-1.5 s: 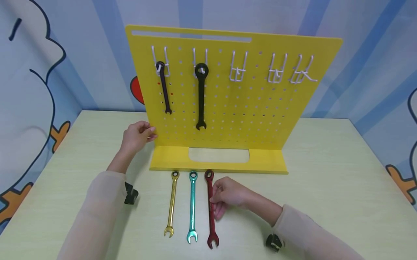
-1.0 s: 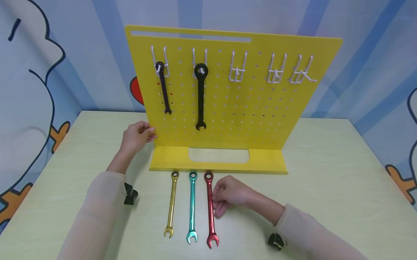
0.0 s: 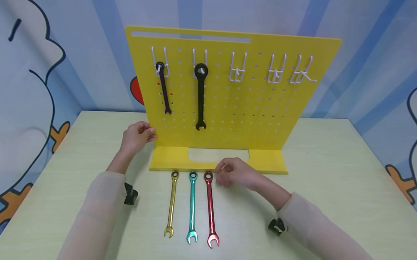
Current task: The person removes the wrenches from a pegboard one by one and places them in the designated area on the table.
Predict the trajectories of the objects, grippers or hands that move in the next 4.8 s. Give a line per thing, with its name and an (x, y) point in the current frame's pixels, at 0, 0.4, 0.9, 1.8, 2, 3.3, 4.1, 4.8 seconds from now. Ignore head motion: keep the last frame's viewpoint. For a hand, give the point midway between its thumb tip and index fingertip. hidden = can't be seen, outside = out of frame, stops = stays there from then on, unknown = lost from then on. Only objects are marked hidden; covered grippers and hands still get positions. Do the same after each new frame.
large black wrench: (201, 98) (201, 98) (201, 98) (201, 98) (201, 98) (203, 105) (204, 109) (208, 110)
right hand: (216, 171) (214, 159) (214, 139) (211, 110) (208, 109) (203, 109) (204, 109) (208, 110)

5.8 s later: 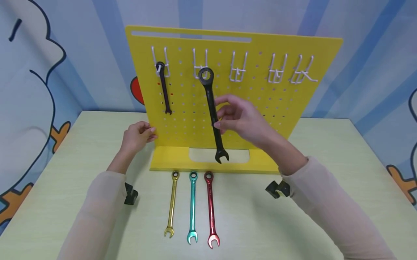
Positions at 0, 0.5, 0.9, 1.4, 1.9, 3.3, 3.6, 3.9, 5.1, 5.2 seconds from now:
large black wrench: (214, 116) (215, 115) (219, 121) (224, 138) (229, 163) (232, 207) (232, 212) stops
right hand: (213, 117) (215, 116) (218, 121) (223, 135) (227, 156) (228, 195) (228, 198) (228, 198) (232, 189) (232, 187)

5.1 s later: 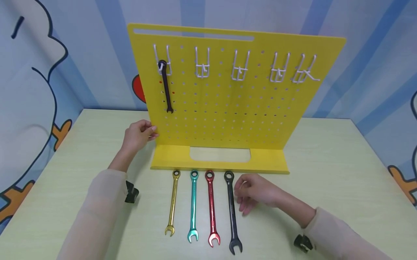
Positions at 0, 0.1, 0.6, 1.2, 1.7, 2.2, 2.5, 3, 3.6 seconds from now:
right hand: (233, 188) (233, 186) (230, 173) (223, 147) (206, 140) (198, 126) (193, 119) (185, 106) (174, 97)

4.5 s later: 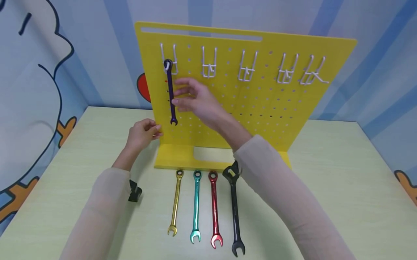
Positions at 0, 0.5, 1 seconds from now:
small purple wrench: (171, 92) (173, 99) (175, 102)
right hand: (175, 95) (176, 105) (176, 108)

